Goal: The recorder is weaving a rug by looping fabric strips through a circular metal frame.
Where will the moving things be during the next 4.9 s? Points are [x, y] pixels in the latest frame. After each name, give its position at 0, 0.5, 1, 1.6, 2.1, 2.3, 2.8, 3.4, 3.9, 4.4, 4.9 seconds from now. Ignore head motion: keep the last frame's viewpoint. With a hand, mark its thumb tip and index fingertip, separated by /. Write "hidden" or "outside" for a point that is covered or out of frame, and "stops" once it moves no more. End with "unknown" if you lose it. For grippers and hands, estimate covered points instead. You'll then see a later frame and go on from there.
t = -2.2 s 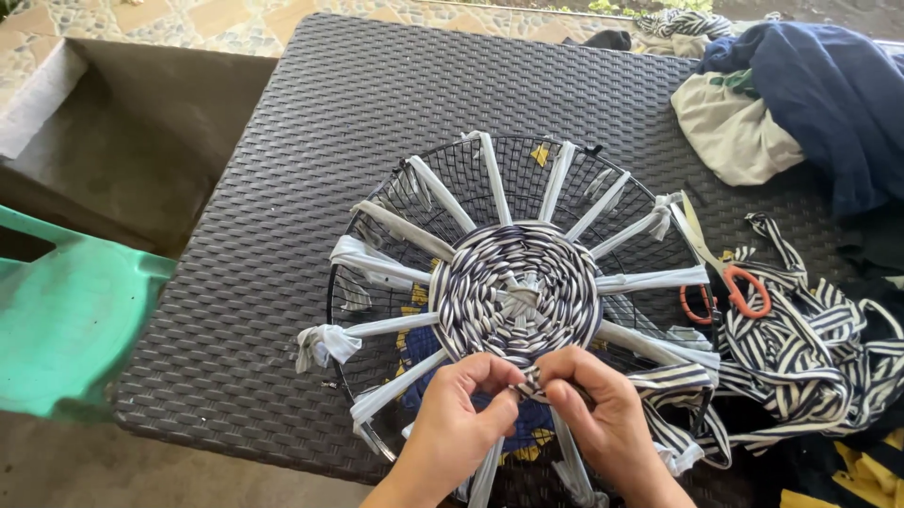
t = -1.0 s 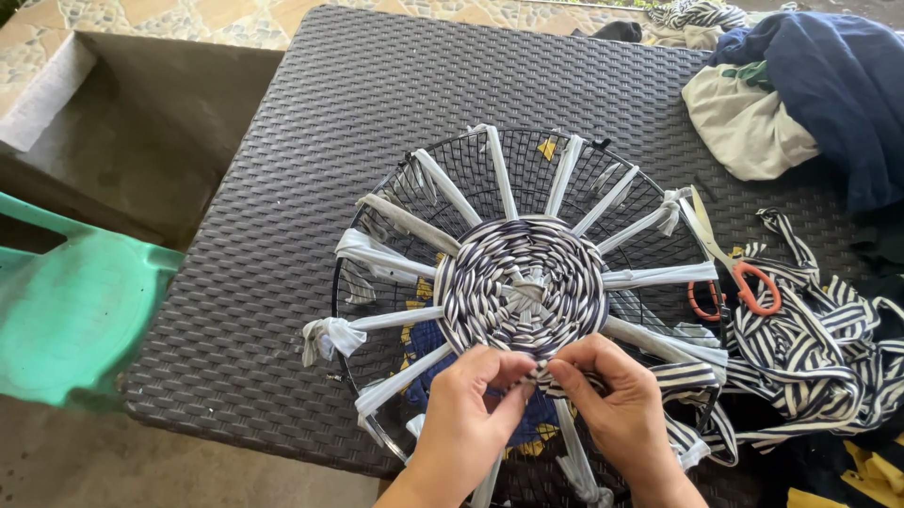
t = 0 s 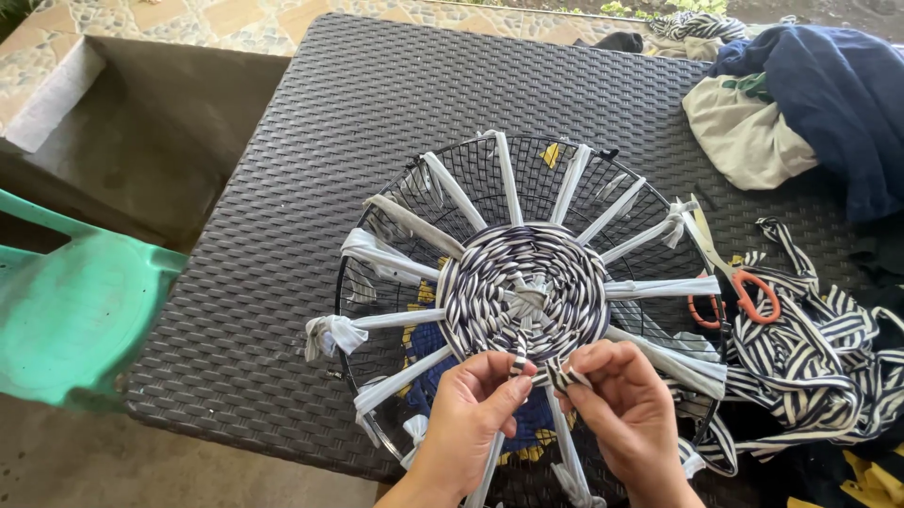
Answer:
black-and-white striped fabric strip: [568, 375] [557, 381] [542, 372] [533, 381] [546, 380] [546, 371] [531, 371] [528, 374] [546, 364] [548, 359] [593, 386]
left hand: [527, 379]/[533, 375] [532, 381]/[529, 380] [533, 385]/[525, 378] [538, 398]/[537, 378] [539, 395]/[535, 375] [529, 388]/[524, 377] [501, 363]/[496, 358] [512, 351]/[511, 355] [536, 371]/[534, 370] [536, 371]/[537, 383] [527, 375]/[530, 372]
right hand: [571, 389]/[583, 367] [584, 371]/[579, 353] [560, 386]/[564, 374] [554, 379]/[549, 365] [551, 387]/[547, 379] [553, 380]/[558, 367] [564, 371]/[562, 377] [547, 374]/[551, 377] [553, 371]/[555, 367] [551, 366]/[554, 360] [699, 361]/[719, 353]

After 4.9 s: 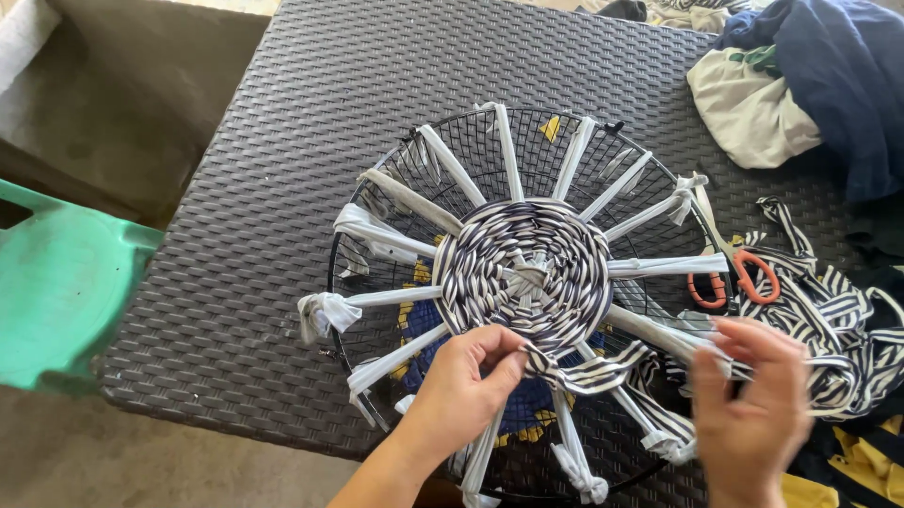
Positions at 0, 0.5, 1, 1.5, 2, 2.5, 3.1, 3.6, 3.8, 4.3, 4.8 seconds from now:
circular wire frame with woven rug: [525, 278] [517, 280] [498, 265] [533, 293] stops
black-and-white striped fabric strip: [593, 374] [576, 352] [567, 334] [575, 376] [542, 387] [532, 366] [609, 333] [610, 348] [571, 366] [613, 325] [550, 306]
left hand: [524, 363]/[527, 360] [478, 330]/[493, 333] [482, 330]/[495, 337] [513, 362]/[522, 362] [527, 391]/[531, 399] [433, 326]/[434, 351] [455, 313]/[426, 331] [445, 305]/[427, 319] [595, 388]/[565, 353] [569, 356]/[554, 311] [446, 317]/[420, 331]
right hand: [702, 349]/[723, 340] [658, 412]/[652, 403] [628, 433]/[616, 412] [768, 445]/[765, 439] [563, 393]/[561, 379] [584, 405]/[584, 398] [799, 355]/[787, 361] [801, 365]/[793, 372] [595, 398]/[585, 374] [612, 389]/[618, 370] [750, 315]/[735, 306]

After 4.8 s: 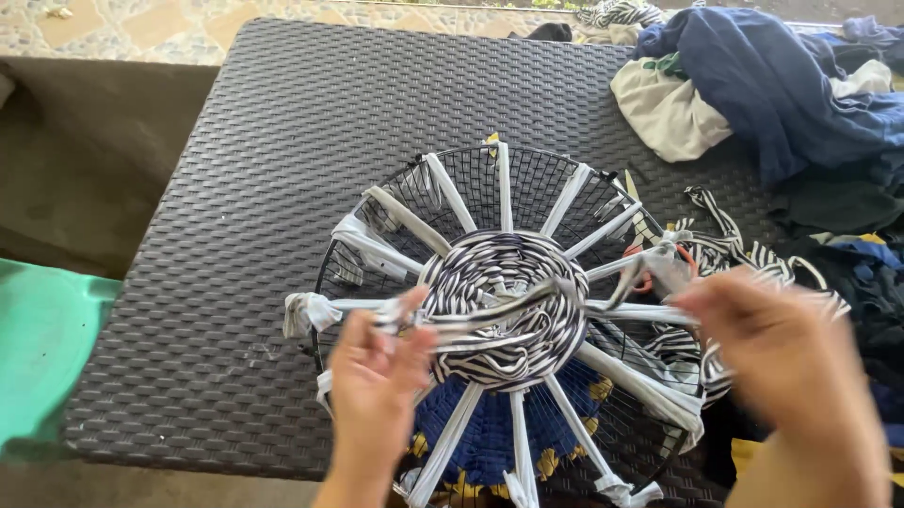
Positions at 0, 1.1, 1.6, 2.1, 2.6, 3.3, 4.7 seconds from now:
black-and-white striped fabric strip: [516, 313] [550, 337] [506, 347] [487, 342] [494, 334] [518, 347] [539, 367]
left hand: [420, 332]/[396, 349] [401, 324]/[380, 330] [486, 375]/[484, 366] [506, 382]/[501, 360] [515, 371]/[513, 352] [513, 371]/[506, 370] [501, 368]/[500, 368]
right hand: [690, 304]/[678, 298] [723, 331]/[714, 329] [536, 367]/[535, 344] [522, 362]/[518, 350] [537, 347]/[539, 348] [540, 368]/[546, 359] [577, 398]/[589, 390]

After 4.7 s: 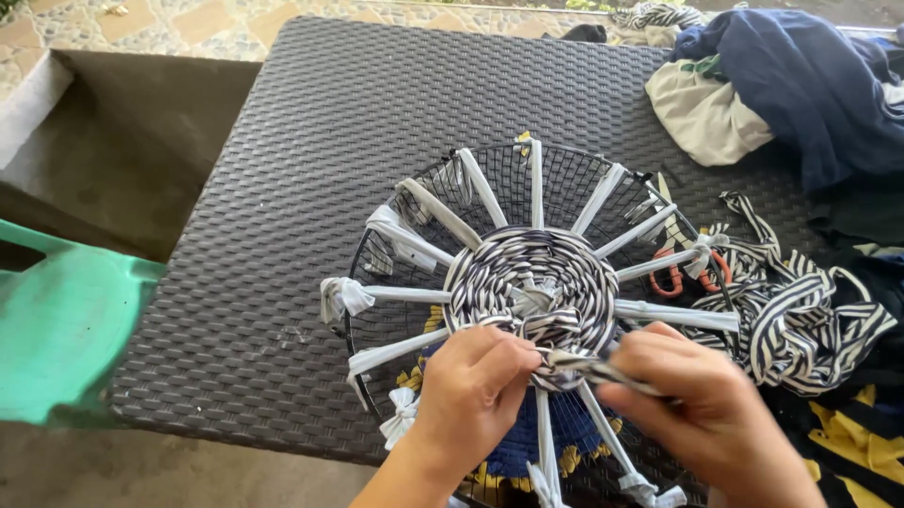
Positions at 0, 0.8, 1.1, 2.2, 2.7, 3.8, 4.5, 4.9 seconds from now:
black-and-white striped fabric strip: [568, 361] [557, 358] [671, 347] [604, 375] [631, 300] [670, 344] [568, 362] [656, 343]
left hand: [530, 360]/[530, 360] [526, 363]/[523, 366] [519, 357]/[518, 357] [578, 394]/[578, 389] [495, 350]/[493, 346] [522, 377]/[523, 372] [531, 375]/[531, 366] [539, 393]/[545, 385]
right hand: [605, 395]/[617, 387] [604, 377]/[592, 348] [826, 340]/[799, 325] [621, 403]/[615, 400] [738, 293]/[771, 264] [836, 315]/[772, 337] [595, 369]/[604, 357] [720, 299]/[711, 328]

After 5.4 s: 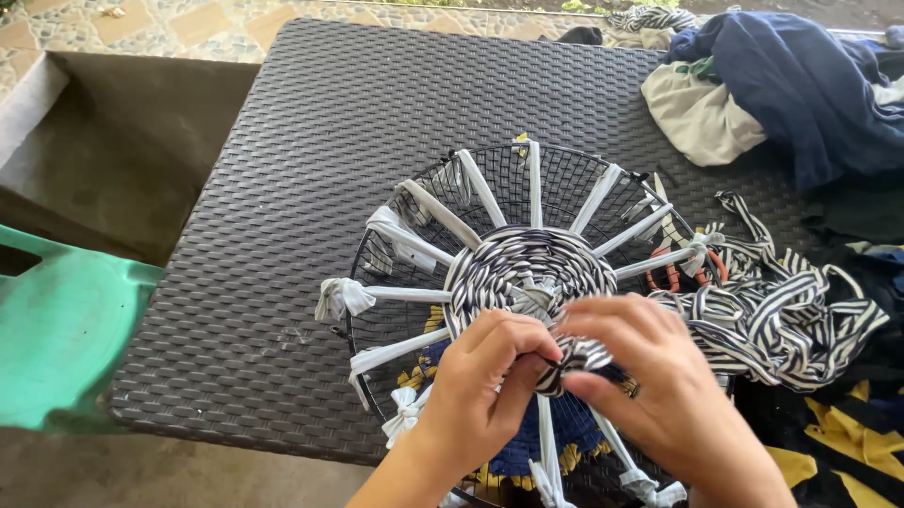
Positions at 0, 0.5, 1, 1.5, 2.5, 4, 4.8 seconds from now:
black-and-white striped fabric strip: [576, 358] [718, 344] [645, 342] [671, 379] [695, 348] [565, 381] [522, 411]
left hand: [541, 357]/[543, 350] [523, 369]/[528, 364] [531, 379]/[539, 375] [588, 391]/[594, 373] [492, 419]/[490, 318] [490, 421]/[495, 405] [498, 424]/[502, 417]
right hand: [589, 360]/[586, 320] [873, 345]/[877, 359] [675, 347]/[655, 335] [760, 375]/[742, 374] [625, 377]/[625, 368] [581, 441]/[583, 422] [547, 468]/[543, 409]

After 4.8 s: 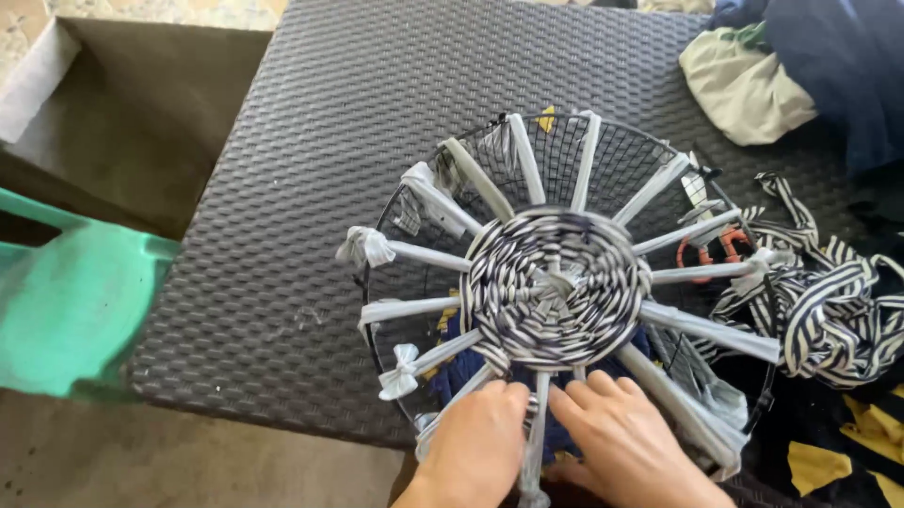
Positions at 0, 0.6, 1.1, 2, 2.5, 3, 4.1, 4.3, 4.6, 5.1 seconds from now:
circular wire frame with woven rug: [555, 288] [558, 286] [556, 288] [551, 292] [552, 289] [537, 275] [527, 276] [523, 272] [513, 271] [522, 271]
black-and-white striped fabric strip: [534, 404] [652, 407] [712, 386] [514, 378] [645, 416] [697, 384] [601, 403] [635, 391] [639, 399] [543, 387]
left hand: [509, 417]/[513, 409] [529, 417]/[536, 395] [438, 354]/[461, 325] [548, 423]/[553, 403] [520, 447]/[518, 439] [456, 366]/[459, 348] [533, 448]/[544, 421] [495, 442]/[508, 413] [442, 404]/[457, 391] [517, 399]/[524, 379]
right hand: [559, 463]/[556, 403] [687, 430]/[676, 387] [728, 393]/[722, 352] [579, 457]/[567, 387] [654, 434]/[641, 390] [690, 398]/[694, 363] [612, 428]/[591, 382] [651, 401]/[632, 360] [639, 408]/[640, 396] [550, 412]/[560, 376]

